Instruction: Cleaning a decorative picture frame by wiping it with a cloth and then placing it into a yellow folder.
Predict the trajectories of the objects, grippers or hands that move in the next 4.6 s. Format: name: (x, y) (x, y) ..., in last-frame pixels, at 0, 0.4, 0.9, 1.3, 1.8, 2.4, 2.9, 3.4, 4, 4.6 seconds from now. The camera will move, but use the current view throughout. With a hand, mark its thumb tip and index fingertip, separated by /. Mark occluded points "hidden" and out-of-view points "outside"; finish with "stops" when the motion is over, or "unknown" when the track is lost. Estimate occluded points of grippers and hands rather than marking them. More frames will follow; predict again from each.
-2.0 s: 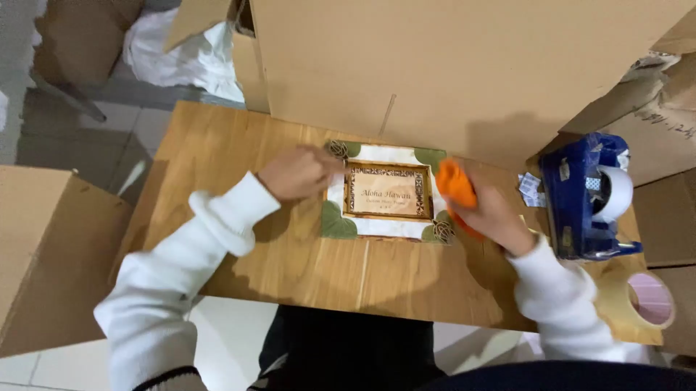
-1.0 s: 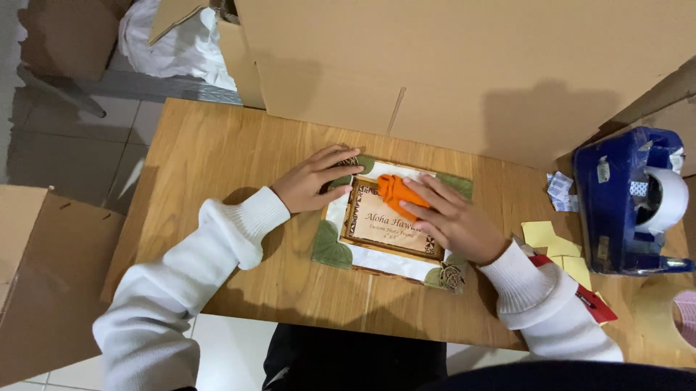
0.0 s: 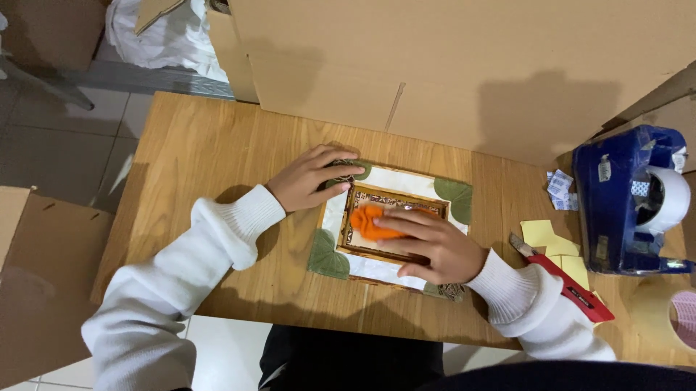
orange cloth: (372, 223) (423, 187) (440, 180) (460, 178) (392, 181) (396, 186) (475, 173) (451, 229) (441, 226) (471, 198)
left hand: (349, 183)/(366, 169) (350, 184)/(366, 171) (350, 185)/(366, 171) (349, 185)/(365, 171) (354, 202)/(362, 150) (355, 204)/(364, 177) (349, 188)/(358, 175) (342, 174)/(351, 162) stops
right hand: (394, 278)/(379, 244) (439, 204)/(431, 204) (458, 203)/(440, 193) (475, 198)/(461, 193) (407, 217)/(388, 200) (410, 210)/(396, 204) (478, 185)/(482, 183) (446, 244)/(445, 240) (449, 246)/(435, 235) (466, 207)/(464, 190)

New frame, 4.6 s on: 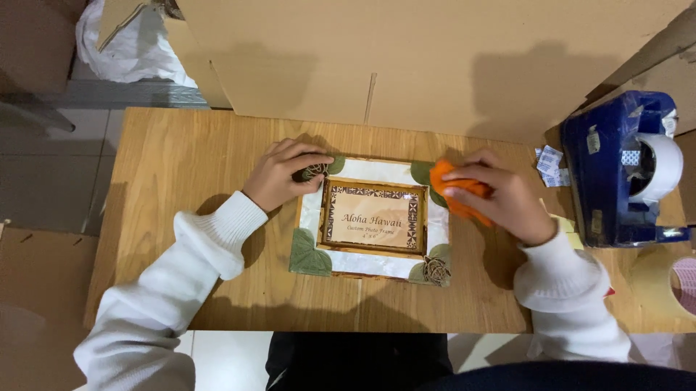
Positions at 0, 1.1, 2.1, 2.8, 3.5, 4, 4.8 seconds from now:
orange cloth: (455, 187) (454, 172) (463, 148) (465, 152) (443, 162) (461, 228) (443, 166)
right hand: (450, 196)/(446, 179) (474, 184)/(453, 184) (478, 163)/(463, 167) (484, 162)/(463, 163) (453, 177)/(442, 173) (447, 226)/(440, 223) (447, 178)/(439, 157)

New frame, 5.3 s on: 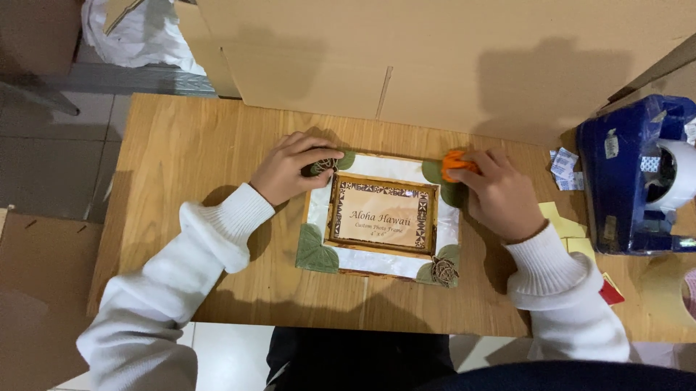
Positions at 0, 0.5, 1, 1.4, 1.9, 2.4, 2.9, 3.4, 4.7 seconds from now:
orange cloth: (456, 164) (440, 163) (446, 162) (457, 147) (449, 163) (449, 167) (446, 185) (461, 159) (458, 182)
right hand: (474, 178)/(451, 175) (464, 185)/(426, 175) (463, 175)/(437, 177) (467, 160)/(446, 148) (463, 176)/(438, 173) (465, 178)/(443, 179) (459, 193)/(436, 193) (472, 172)/(458, 170) (461, 191)/(454, 187)

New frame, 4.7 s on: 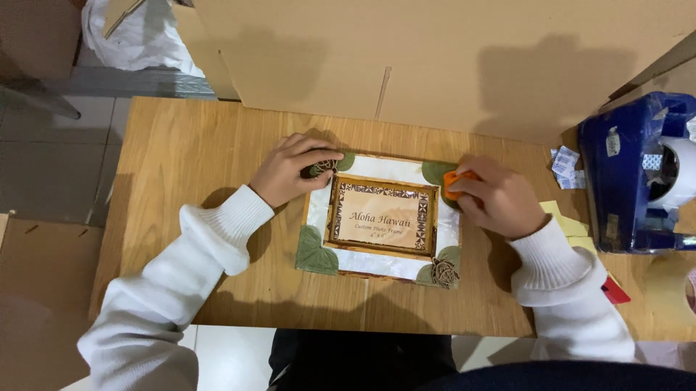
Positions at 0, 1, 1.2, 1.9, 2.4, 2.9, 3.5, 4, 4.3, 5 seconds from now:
orange cloth: (457, 181) (449, 217) (453, 195) (448, 252) (446, 242) (447, 241) (451, 233) (459, 177) (448, 190) (492, 240)
decorative picture frame: (381, 217) (381, 217) (380, 218) (381, 218) (381, 217) (382, 217) (381, 217) (378, 197) (374, 188) (373, 190)
left hand: (330, 169)/(340, 157) (328, 170)/(339, 156) (329, 169)/(339, 157) (329, 169)/(340, 156) (330, 169)/(340, 156) (331, 169)/(341, 156) (338, 177)/(340, 151) (328, 158)/(328, 138) (322, 151)/(320, 132) (322, 153)/(319, 133)
right hand: (460, 190)/(453, 187) (455, 212)/(454, 222) (464, 193)/(456, 195) (451, 254)/(444, 262) (455, 244)/(441, 250) (455, 238)/(436, 243) (453, 227)/(438, 233) (469, 181)/(453, 166) (454, 208)/(436, 198) (462, 222)/(456, 219)

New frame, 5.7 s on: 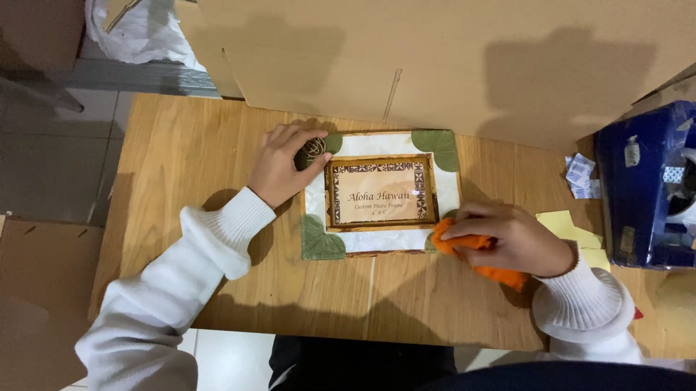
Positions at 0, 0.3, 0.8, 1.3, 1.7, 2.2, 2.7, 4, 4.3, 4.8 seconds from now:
orange cloth: (470, 245) (476, 273) (396, 248) (390, 252) (378, 269) (370, 267) (371, 285) (366, 214) (361, 208) (360, 208)
decorative picture frame: (381, 193) (381, 194) (380, 194) (381, 193) (393, 210) (400, 219) (397, 217) (397, 222) stops
left hand: (326, 153)/(325, 133) (328, 156)/(325, 136) (327, 153)/(325, 134) (327, 155)/(325, 136) (340, 173)/(334, 154) (350, 184)/(338, 166) (350, 180)/(338, 163) (342, 172)/(338, 163) stops
right hand: (454, 248)/(442, 239) (473, 279)/(451, 274) (398, 262)/(387, 246) (397, 264)/(378, 249) (384, 284)/(363, 274) (364, 289)/(343, 275) (401, 294)/(365, 278) (397, 226)/(362, 218) (372, 232)/(355, 209) (354, 232)/(345, 195)

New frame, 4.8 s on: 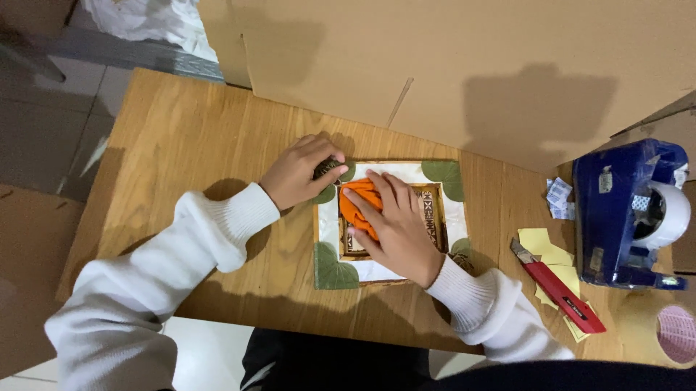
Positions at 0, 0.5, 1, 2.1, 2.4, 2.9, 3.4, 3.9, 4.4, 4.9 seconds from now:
orange cloth: (359, 205) (363, 229) (376, 249) (445, 190) (454, 243) (434, 194) (365, 212) (408, 194) (435, 216) (408, 246)
left hand: (343, 168)/(340, 162) (342, 165)/(338, 159) (342, 164)/(343, 160) (355, 193)/(360, 162) (354, 194)/(359, 163) (352, 195)/(360, 163) (350, 189)/(360, 161) (350, 194)/(358, 164) (350, 188)/(359, 162) (351, 188)/(358, 163)
right hand: (351, 228)/(345, 191) (368, 237)/(349, 229) (387, 256)/(365, 260) (454, 206)/(442, 194) (456, 251)/(447, 243) (442, 203)/(442, 191) (362, 228)/(357, 202) (412, 211)/(401, 195) (437, 220)/(448, 224) (403, 252)/(412, 249)

